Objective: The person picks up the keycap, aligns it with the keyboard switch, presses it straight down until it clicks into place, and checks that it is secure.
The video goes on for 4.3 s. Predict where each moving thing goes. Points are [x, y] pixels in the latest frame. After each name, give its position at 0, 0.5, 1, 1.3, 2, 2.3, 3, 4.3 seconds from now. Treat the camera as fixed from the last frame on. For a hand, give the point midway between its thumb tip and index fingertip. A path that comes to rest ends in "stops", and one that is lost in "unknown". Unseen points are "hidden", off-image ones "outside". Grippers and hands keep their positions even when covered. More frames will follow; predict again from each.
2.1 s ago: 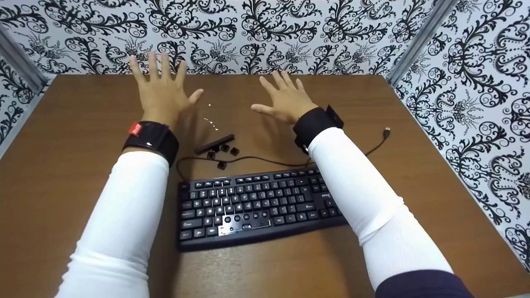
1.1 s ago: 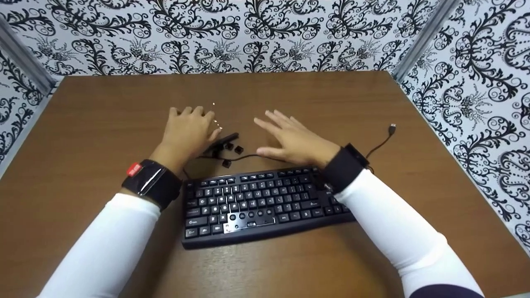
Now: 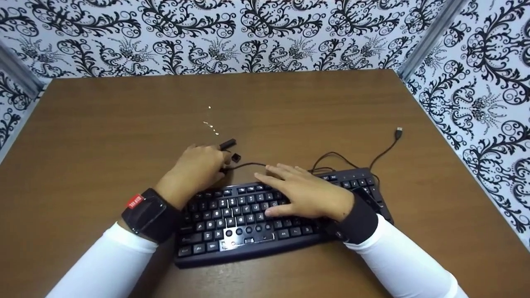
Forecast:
black keycap: hidden [226, 170] [224, 166] [231, 170] [245, 181] [245, 180] [236, 194] [229, 204]
left hand: [227, 173] [226, 175] [228, 171] [237, 176] [246, 186] [245, 186] [239, 200] [229, 206]

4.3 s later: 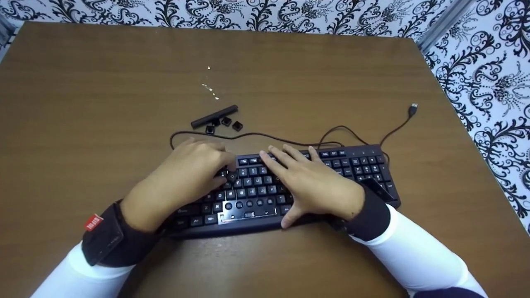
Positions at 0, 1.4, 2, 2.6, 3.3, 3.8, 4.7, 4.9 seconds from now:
black wired keyboard: [280, 190] [279, 181] hidden hidden [279, 177] stops
left hand: [230, 179] [232, 177] [234, 180] [239, 181] [230, 189] [217, 192] stops

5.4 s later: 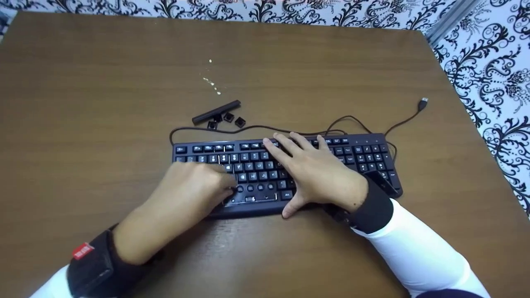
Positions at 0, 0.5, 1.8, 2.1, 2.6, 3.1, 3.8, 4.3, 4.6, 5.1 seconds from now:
black keycap: [240, 123] [240, 123] [246, 123] [247, 121] [247, 114] [242, 131] [233, 157] stops
left hand: [229, 188] [232, 133] [243, 126] [245, 126] [247, 117] [243, 134] [233, 158] [233, 160] [237, 163] [238, 161]

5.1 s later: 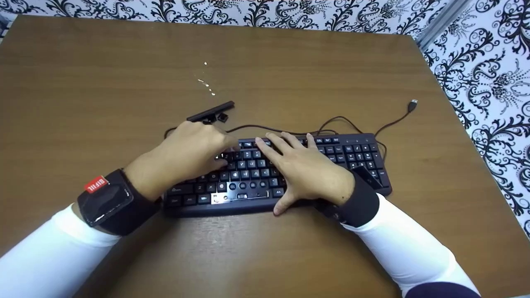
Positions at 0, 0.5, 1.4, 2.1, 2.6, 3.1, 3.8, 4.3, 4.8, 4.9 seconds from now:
black keycap: [224, 156] [224, 154] [236, 159] [265, 181] [273, 180] [273, 180] hidden hidden hidden hidden
left hand: [230, 160] [232, 160] [238, 165] [259, 183] [269, 182] [269, 185] [270, 185] [269, 183] stops

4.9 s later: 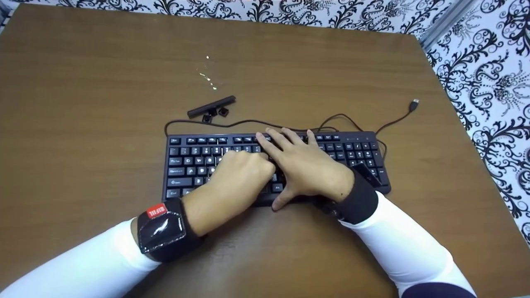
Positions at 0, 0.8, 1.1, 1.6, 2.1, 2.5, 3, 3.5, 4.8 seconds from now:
left hand: [269, 176] [265, 174] [264, 174] [258, 170] [233, 165] [228, 174] [231, 175] [218, 171] unknown

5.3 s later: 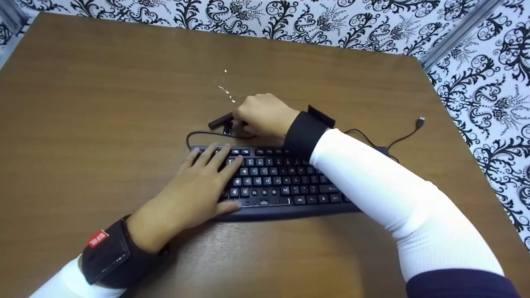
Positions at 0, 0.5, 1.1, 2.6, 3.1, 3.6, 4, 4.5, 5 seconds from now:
black keycap: [242, 124] [263, 116] [270, 124] [270, 124] hidden hidden hidden [261, 160] [255, 193]
right hand: [245, 127] [263, 123] [274, 127] [274, 128] [270, 128] [276, 126] [273, 129] [262, 165] [255, 196]

